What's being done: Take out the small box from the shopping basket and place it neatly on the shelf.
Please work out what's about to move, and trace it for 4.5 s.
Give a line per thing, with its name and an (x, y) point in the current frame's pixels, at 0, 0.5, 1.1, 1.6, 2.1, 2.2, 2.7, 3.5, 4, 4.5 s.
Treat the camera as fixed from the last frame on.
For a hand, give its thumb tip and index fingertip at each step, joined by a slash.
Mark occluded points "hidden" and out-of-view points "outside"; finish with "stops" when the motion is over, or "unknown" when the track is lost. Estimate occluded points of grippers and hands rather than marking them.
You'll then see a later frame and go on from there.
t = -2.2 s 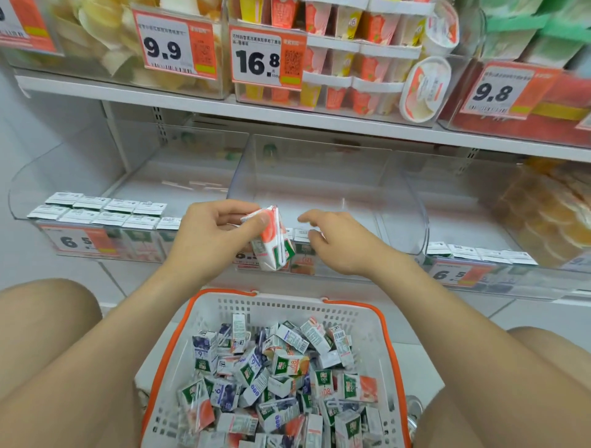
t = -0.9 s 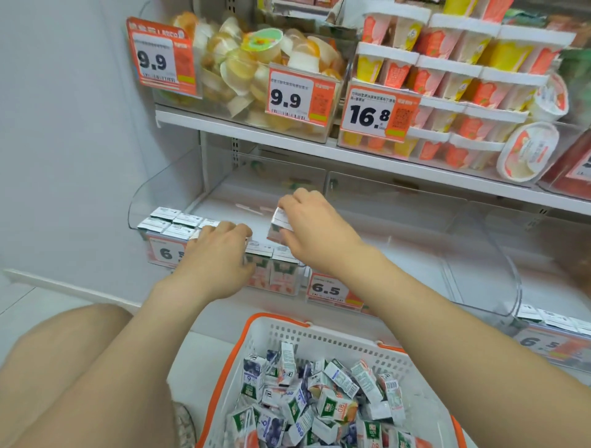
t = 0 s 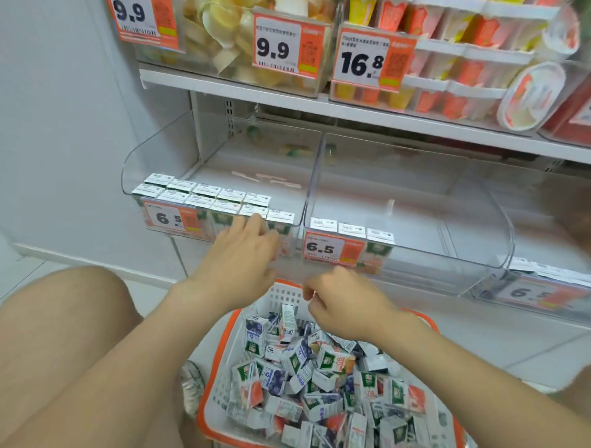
grape juice box: hidden hidden hidden hidden (356, 318) (367, 312) (460, 288) outside outside outside
grape juice box: hidden hidden hidden hidden (320, 318) (327, 316) (376, 274) (577, 250) outside outside
left hand: (277, 267)/(271, 255) (273, 334)/(276, 333) (249, 333)/(267, 321) (268, 332)/(275, 320) (336, 309)/(340, 296) (344, 301)/(348, 287) (378, 290)/(369, 277) outside outside outside
right hand: (320, 296)/(314, 300) (368, 334)/(360, 335) (351, 349)/(320, 311) (357, 360)/(339, 331) (354, 320)/(358, 297) (365, 316)/(368, 295) (447, 265)/(462, 267) outside outside outside

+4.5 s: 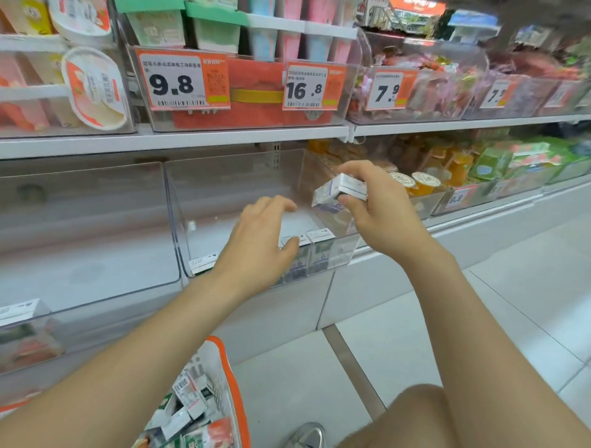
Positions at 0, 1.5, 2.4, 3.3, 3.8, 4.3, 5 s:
grape juice box: (339, 191) (350, 239) stops
left hand: (295, 236)/(294, 206) outside outside outside outside outside outside
right hand: (344, 197)/(340, 171) (206, 425)/(200, 440) outside/(169, 434) outside outside outside outside

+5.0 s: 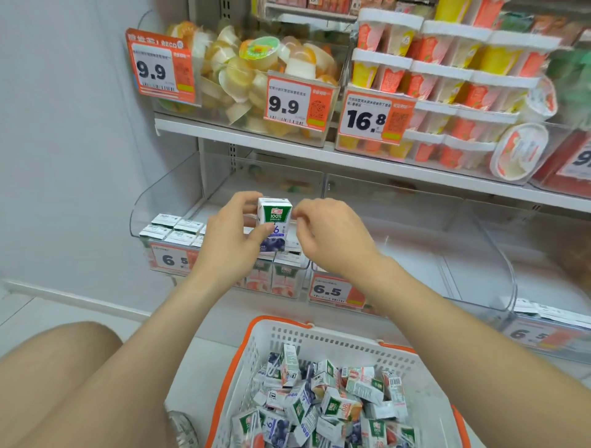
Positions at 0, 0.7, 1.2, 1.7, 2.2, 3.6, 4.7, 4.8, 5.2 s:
grape juice box: (273, 224) (555, 265) (528, 284) (519, 294) stops
grape juice box: hidden hidden hidden hidden hidden hidden outside outside (480, 419)
peach juice box: outside outside outside outside outside outside outside outside (419, 432)
left hand: (270, 223)/(262, 195) (494, 269)/(495, 252) (486, 318)/(492, 302) (476, 318)/(480, 315) (352, 438)/(353, 442) outside outside outside (437, 444)/(406, 418)
right hand: (304, 220)/(297, 220) (555, 244)/(552, 227) (524, 286)/(506, 267) (563, 285)/(541, 279) (436, 447)/outside outside/(375, 439) (417, 421)/(452, 426) (422, 414)/(461, 418) (445, 394)/(488, 396)

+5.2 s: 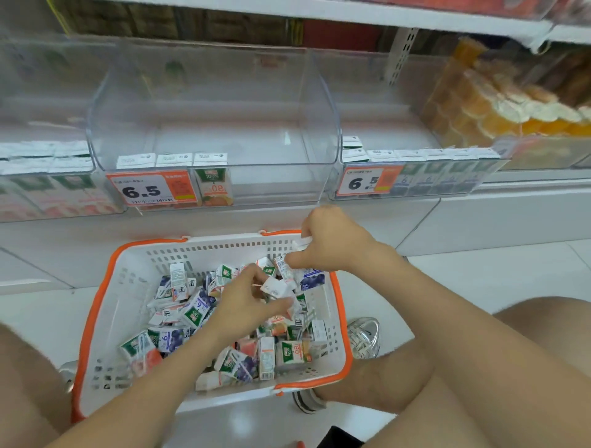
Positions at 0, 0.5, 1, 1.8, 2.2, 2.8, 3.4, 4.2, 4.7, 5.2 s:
grape juice box: (308, 269) (377, 175) (380, 133) (376, 143) stops
peach juice box: (280, 297) (305, 214) (336, 156) (272, 144) (150, 118) outside outside outside stops
peach juice box: (141, 355) (141, 355) (141, 355) (141, 355) (141, 355) (141, 355) (141, 355) (141, 355) (141, 355) (123, 378)
left hand: (293, 301)/(269, 289) (325, 205)/(300, 188) (342, 131)/(331, 123) (259, 94)/(267, 121) (133, 121)/(142, 87) outside outside (121, 295)/(119, 300) (106, 348)/(133, 336) (97, 353)/(118, 345)
right hand: (290, 259)/(323, 247) (362, 115)/(391, 138) (374, 117)/(386, 116) (278, 123)/(265, 112) (148, 91)/(148, 72) outside outside (177, 262)/(185, 273) (205, 290)/(187, 286) (228, 298)/(206, 299)

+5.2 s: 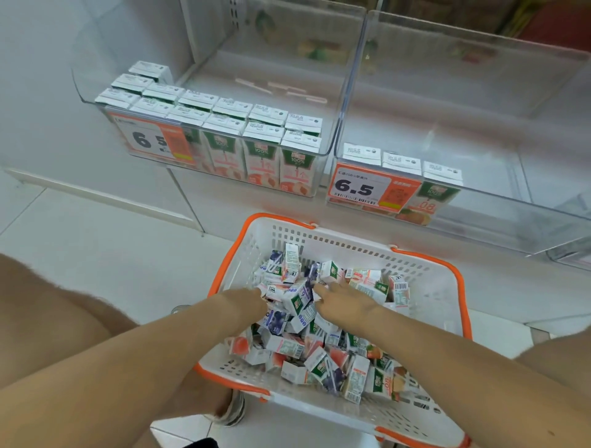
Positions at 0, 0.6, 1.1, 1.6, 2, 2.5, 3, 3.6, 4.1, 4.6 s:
orange juice box: hidden (331, 287) (522, 122) (466, 200) (480, 199) stops
peach juice box: (240, 341) (299, 285) (387, 204) (433, 196) (421, 171) (341, 119) (204, 24) (175, 79) (180, 80) (180, 80)
left hand: (233, 313)/(247, 311) (303, 279)/(309, 261) (396, 192)/(393, 176) (440, 170)/(412, 165) (412, 119)/(373, 147) (313, 106)/(320, 88) (180, 141)/(166, 106) (190, 157)/(164, 107) (248, 197)/(238, 187) (264, 285)/(263, 290)
right hand: (350, 306)/(325, 297) (332, 268)/(329, 250) (544, 119)/(564, 67) (489, 175)/(471, 169) (367, 213)/(413, 124) (371, 118)/(350, 102) (227, 36)/(225, 6) (194, 75)/(193, 76) (293, 175)/(270, 164) (362, 285)/(363, 293)

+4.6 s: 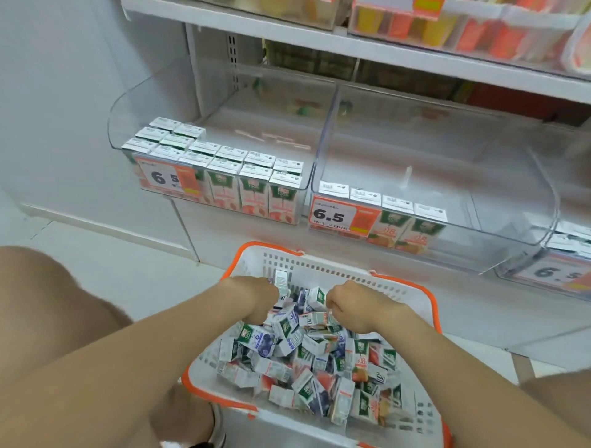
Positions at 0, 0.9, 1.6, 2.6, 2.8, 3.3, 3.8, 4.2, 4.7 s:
orange juice box: hidden hidden (344, 293) (462, 237) stops
grape juice box: (256, 339) hidden (302, 292) (426, 212) (439, 202) outside outside outside outside
left hand: (254, 305)/(254, 310) (254, 330)/(276, 328) (315, 265)/(322, 265) (405, 191)/(414, 189) (410, 189)/(418, 186) (576, 262)/(589, 236) (560, 266)/(551, 242) (537, 259)/(561, 244) (359, 330)/(360, 334)
right hand: (343, 306)/(345, 314) (332, 348)/(313, 330) (350, 264)/(341, 256) (478, 226)/(453, 225) (486, 182)/(471, 195) outside outside outside (430, 347)/(440, 359)

